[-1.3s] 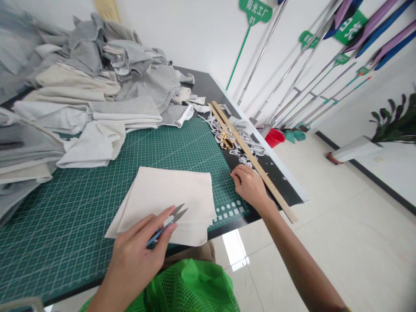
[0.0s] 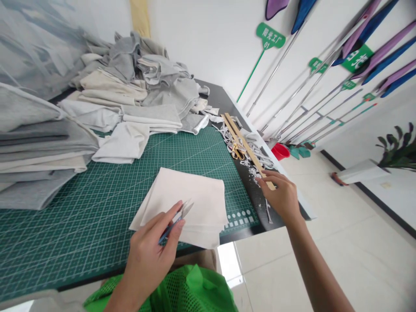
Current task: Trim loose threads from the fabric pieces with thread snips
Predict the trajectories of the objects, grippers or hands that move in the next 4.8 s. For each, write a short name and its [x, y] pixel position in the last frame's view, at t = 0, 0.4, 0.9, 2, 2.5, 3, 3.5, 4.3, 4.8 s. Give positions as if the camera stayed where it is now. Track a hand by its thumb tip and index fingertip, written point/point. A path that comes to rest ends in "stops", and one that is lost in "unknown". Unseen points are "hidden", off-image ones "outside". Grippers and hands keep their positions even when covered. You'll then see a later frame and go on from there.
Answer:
right hand: [258, 178]/[259, 181] [262, 186]/[254, 179] [261, 196]/[250, 189] [245, 205]/[240, 202] [243, 203]/[239, 199] stops

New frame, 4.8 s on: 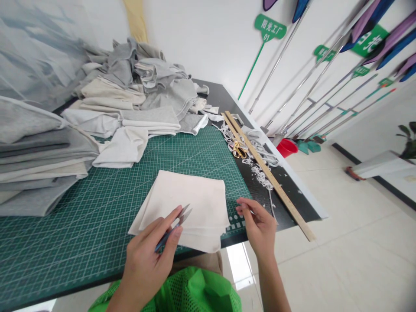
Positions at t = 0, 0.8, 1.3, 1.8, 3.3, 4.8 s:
blue-handled thread snips: [174, 225] [108, 211] [108, 215] [100, 229] [185, 245] [199, 235]
left hand: [177, 230]/[181, 208] [110, 218]/[115, 202] [110, 224]/[113, 206] [121, 222]/[118, 207] [192, 248]/[197, 227] [214, 234]/[214, 235]
right hand: [244, 204]/[239, 201] [199, 228]/[197, 208] [183, 231]/[178, 222] [186, 233]/[177, 219] [218, 238]/[218, 239] [218, 233]/[219, 234]

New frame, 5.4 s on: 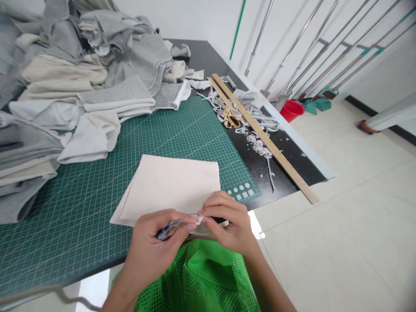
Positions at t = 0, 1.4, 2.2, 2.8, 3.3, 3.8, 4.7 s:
blue-handled thread snips: [173, 227] [186, 223] [198, 214] [197, 216] [197, 216] [197, 214] [266, 143]
cream folded fabric piece: [172, 192] [172, 196] [172, 194] [172, 196] [172, 196] [172, 196] [167, 201]
left hand: [191, 220]/[193, 222] [189, 225]/[193, 203] [193, 221]/[199, 201] [193, 221]/[201, 204] [191, 222]/[201, 205] [190, 221]/[199, 205] [268, 150]/[257, 144]
right hand: [202, 217]/[196, 218] [203, 214]/[202, 215] [206, 215]/[204, 214] [206, 214]/[205, 213] [206, 214]/[205, 214] [205, 213]/[205, 215] [213, 219]/[210, 222]

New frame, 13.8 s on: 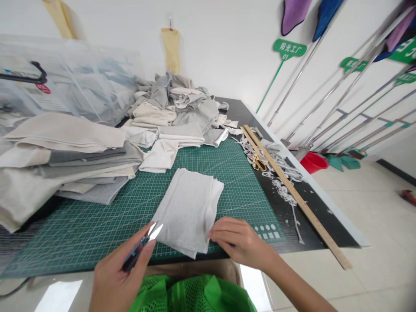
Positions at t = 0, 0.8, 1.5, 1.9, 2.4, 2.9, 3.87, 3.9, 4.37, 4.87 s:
blue-handled thread snips: [143, 244] [180, 245] [168, 224] [203, 249] [194, 230] [198, 251] [196, 232] [196, 233] [201, 239] [208, 251]
light grey folded fabric piece: [188, 211] [184, 208] [203, 210] [202, 211] [200, 207] [198, 208] [199, 205] [199, 205] [199, 205] [201, 209]
left hand: [151, 244]/[150, 226] [185, 246]/[183, 227] [167, 224]/[172, 211] [212, 253]/[209, 231] [202, 231]/[203, 221] [199, 246]/[209, 237] [206, 233]/[204, 231] [206, 233]/[204, 231] [203, 236]/[208, 231] unknown
right hand: [216, 238]/[206, 239] [224, 189]/[215, 189] [240, 235]/[234, 233] [230, 244]/[222, 240] [234, 247]/[230, 237] [228, 243]/[222, 237] [229, 231]/[224, 231] [229, 231]/[224, 231] [235, 237]/[231, 236] [232, 248]/[230, 243]

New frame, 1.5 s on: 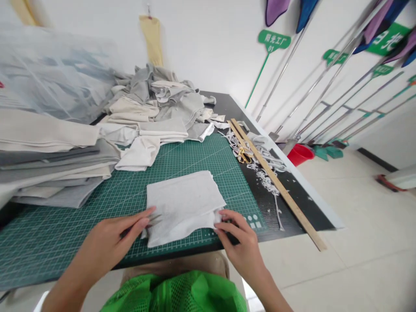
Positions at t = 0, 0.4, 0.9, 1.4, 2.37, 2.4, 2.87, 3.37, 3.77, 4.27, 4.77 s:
blue-handled thread snips: [147, 223] [180, 245] [174, 226] [177, 248] [175, 229] [175, 229] [180, 235] [188, 246] [194, 256] [203, 256] hidden
left hand: [144, 223]/[152, 209] [188, 249]/[189, 226] [181, 227]/[184, 217] [178, 243]/[189, 232] [185, 229]/[185, 227] [185, 229]/[185, 227] [183, 232]/[188, 226] unknown
right hand: [221, 228]/[215, 227] [210, 238]/[201, 235] [214, 240]/[210, 231] [208, 237]/[201, 232] [208, 225]/[203, 225] [208, 225]/[203, 225] [214, 230]/[209, 229] [212, 241]/[208, 237] [214, 244]/[210, 239] [217, 243]/[213, 242] [219, 242]/[215, 244]

